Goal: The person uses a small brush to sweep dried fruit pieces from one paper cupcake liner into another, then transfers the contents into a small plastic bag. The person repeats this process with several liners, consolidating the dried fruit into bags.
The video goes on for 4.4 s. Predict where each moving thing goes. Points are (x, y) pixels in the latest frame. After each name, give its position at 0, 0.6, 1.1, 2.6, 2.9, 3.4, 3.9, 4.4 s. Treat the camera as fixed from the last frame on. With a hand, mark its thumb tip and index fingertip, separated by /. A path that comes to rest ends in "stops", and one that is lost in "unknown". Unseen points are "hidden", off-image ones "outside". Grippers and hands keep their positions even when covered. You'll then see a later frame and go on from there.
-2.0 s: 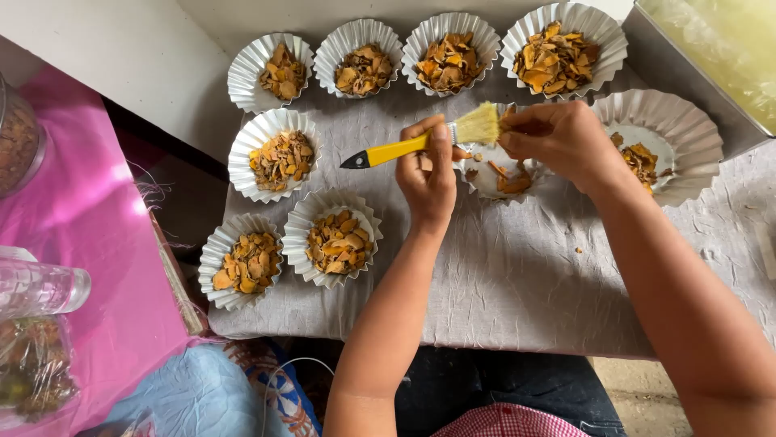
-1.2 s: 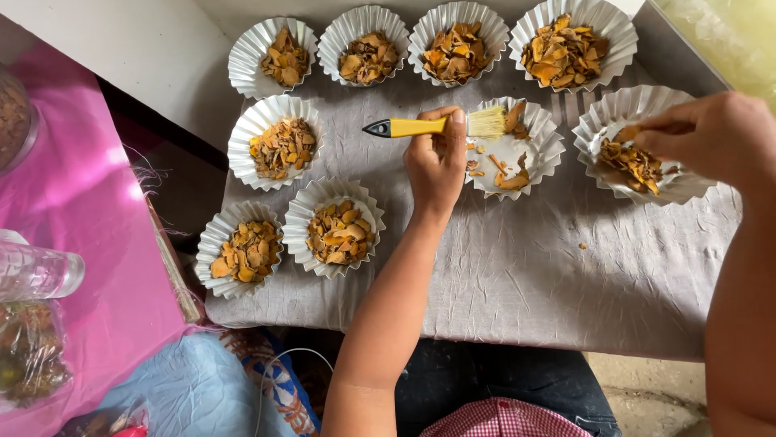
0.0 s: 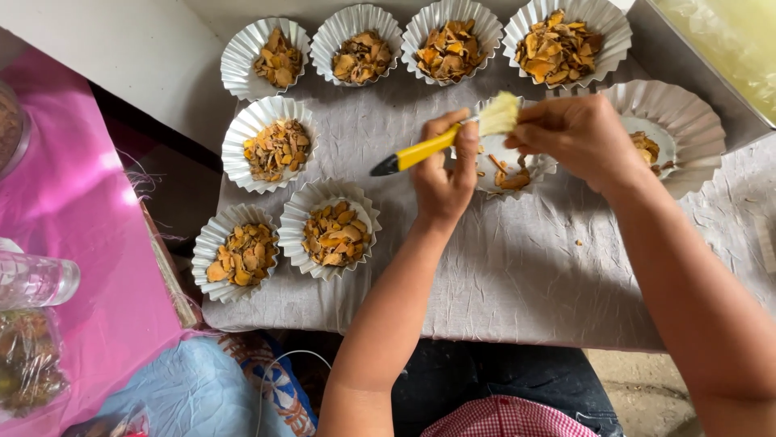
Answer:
small yellow-handled brush: (444, 138) (443, 130) (447, 132) (431, 128) (440, 136) (426, 131) (439, 130) (439, 129)
left hand: (469, 134)/(468, 117) (466, 123)/(463, 114) (472, 121)/(461, 108) (453, 118)/(446, 106) (464, 124)/(468, 115) (451, 121)/(454, 117) (462, 123)/(462, 115) (462, 119)/(458, 111)
right hand: (517, 136)/(510, 123) (639, 129)/(643, 109) (522, 184)/(522, 170) (505, 145)/(505, 135) (521, 112)/(520, 108) (590, 105)/(587, 88) (583, 131)/(588, 106) (514, 177)/(511, 151)

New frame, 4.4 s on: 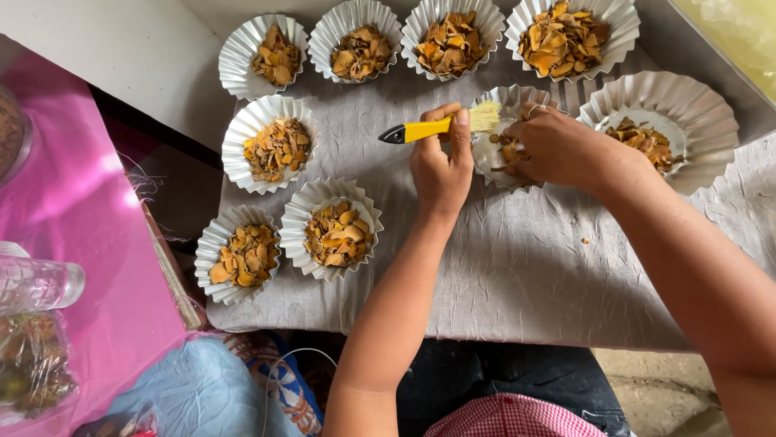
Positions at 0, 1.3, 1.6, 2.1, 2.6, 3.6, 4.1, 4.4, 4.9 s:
small yellow-handled brush: (439, 126) (436, 129) (440, 124) (434, 122) (427, 122) stops
left hand: (462, 116)/(459, 107) (459, 120)/(459, 113) (462, 116)/(462, 111) (454, 112)/(449, 100) (449, 110)/(441, 97) (447, 111)/(439, 98) (447, 111)/(439, 99) (444, 117)/(451, 113) (443, 115)/(450, 113)
right hand: (517, 173)/(514, 146) (621, 107)/(618, 90) (643, 107)/(651, 94) (490, 164)/(488, 148) (496, 145)/(493, 135) (493, 168)/(497, 160) (492, 158)/(499, 152) (514, 106)/(510, 101) (634, 108)/(631, 98)

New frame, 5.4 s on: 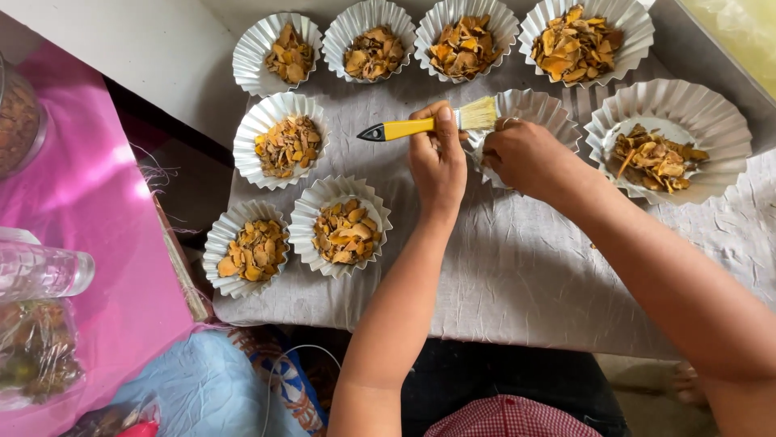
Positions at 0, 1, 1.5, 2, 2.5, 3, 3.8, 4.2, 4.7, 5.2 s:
small yellow-handled brush: (427, 124) (442, 133) (390, 117) (340, 260) (391, 163) (361, 84) (368, 97) stops
fluted silver liner: (521, 121) (521, 121) (521, 121) (521, 121) (521, 121) (521, 121) (522, 224) (696, 311) outside outside
large fluted silver liner: (667, 141) (667, 141) (667, 141) (667, 141) (667, 141) (667, 141) (667, 141) (667, 141) (597, 147) (527, 136)
small fluted liner of dried pieces: (339, 226) (339, 226) (339, 226) (341, 225) (388, 129) (391, 123) (382, 134) stops
bunch of dried orange fruit pieces: (655, 160) (655, 160) (655, 160) (655, 160) (655, 160) (655, 160) (655, 160) (655, 160) (621, 170) (541, 153)
left hand: (446, 113)/(447, 104) (465, 125)/(469, 119) (398, 141)/(381, 129) (356, 269)/(328, 258) (403, 171)/(376, 164) (364, 110)/(350, 101) (549, 274)/(550, 268) (624, 330)/(618, 300) (553, 194)/(564, 183) (495, 190)/(498, 165)
right hand: (489, 162)/(493, 159) (656, 99)/(666, 82) (584, 149)/(591, 130) (582, 155)/(587, 133) (579, 160)/(582, 139) (582, 158)/(587, 137) (576, 281)/(575, 233) (696, 379)/(706, 358) (736, 334)/(766, 312) outside

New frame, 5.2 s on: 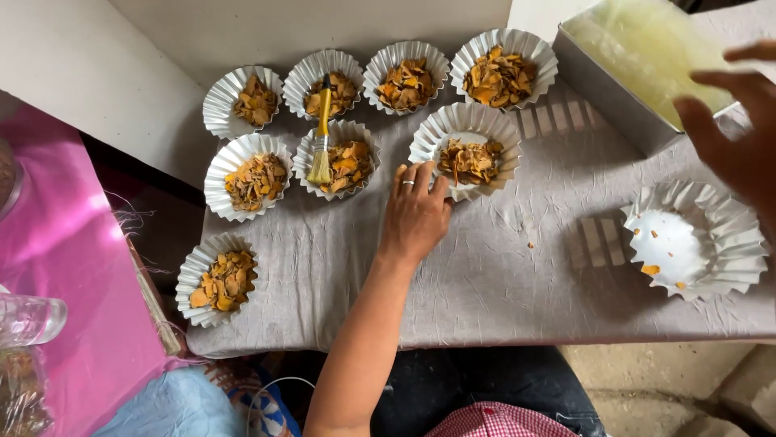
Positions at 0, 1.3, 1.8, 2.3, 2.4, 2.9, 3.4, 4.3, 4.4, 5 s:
small clear plastic bag: hidden hidden (472, 200) (483, 186) (483, 187) (473, 223) (487, 200) (512, 150) (508, 154) (490, 163)
bunch of dried orange fruit pieces: (470, 161) (455, 155) (455, 155) (455, 155) (455, 155) (455, 155) (455, 155) (474, 164) (472, 160) (461, 158)
left hand: (444, 200)/(443, 177) (479, 201)/(447, 165) (476, 205)/(468, 173) (465, 209)/(478, 191) (462, 203)/(474, 185) (476, 235)/(489, 196) (464, 201)/(484, 194) (450, 179)/(457, 161) (451, 174)/(456, 158) (458, 166)/(468, 146)

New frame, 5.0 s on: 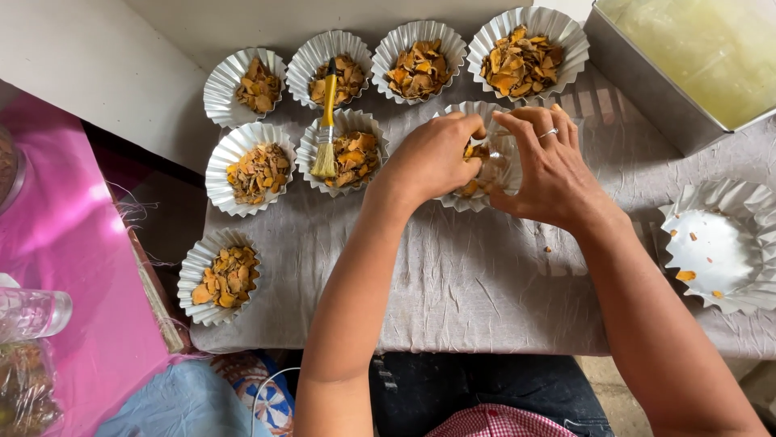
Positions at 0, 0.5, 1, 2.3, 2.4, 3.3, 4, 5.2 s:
small clear plastic bag: (506, 164) (495, 159) (506, 159) (519, 150) (515, 152) (517, 152) (515, 153) (510, 143)
left hand: (471, 168)/(482, 145) (460, 157)/(475, 121) (488, 142)/(490, 133) (504, 158)/(501, 190) (501, 151)/(495, 187) (476, 186)/(472, 156) (471, 157)/(477, 133) (519, 168)/(518, 160)
right hand: (492, 194)/(498, 118) (482, 193)/(497, 104) (485, 191)/(533, 87) (486, 179)/(554, 84) (482, 186)/(540, 85) (502, 188)/(507, 106) (493, 184)/(498, 105) (489, 182)/(505, 103)

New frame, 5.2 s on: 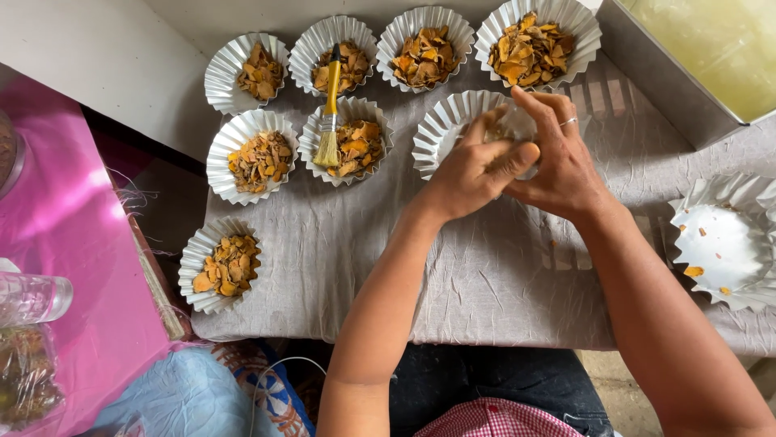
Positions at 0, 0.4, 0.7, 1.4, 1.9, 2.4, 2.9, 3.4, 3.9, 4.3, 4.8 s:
small clear plastic bag: (519, 131) (540, 121) (539, 124) (530, 130) (521, 141) (515, 146) (513, 146) (527, 130) (524, 136) (513, 144) (504, 148)
bunch of dried orange fruit pieces: hidden (489, 156) (498, 151) (479, 164) (477, 156) (464, 150) (489, 155) (480, 160) (485, 155) (450, 136) (463, 133)
left hand: (528, 157)/(526, 150) (485, 131)/(501, 115) (484, 175)/(501, 142) (477, 185)/(470, 152) (465, 163)/(470, 153) (493, 122)/(484, 117) (480, 144)/(503, 113) (465, 187)/(477, 157) (466, 170)/(473, 152) (461, 145)/(458, 141) (486, 126)/(474, 123)
right hand: (495, 172)/(515, 90) (516, 149)/(546, 71) (519, 151)/(544, 71) (511, 162)/(529, 79) (498, 173)/(513, 94) (484, 179)/(499, 98) (485, 174)/(502, 95) (508, 153)/(531, 80) (500, 163)/(521, 88) (490, 174)/(504, 98) (483, 177)/(492, 105)

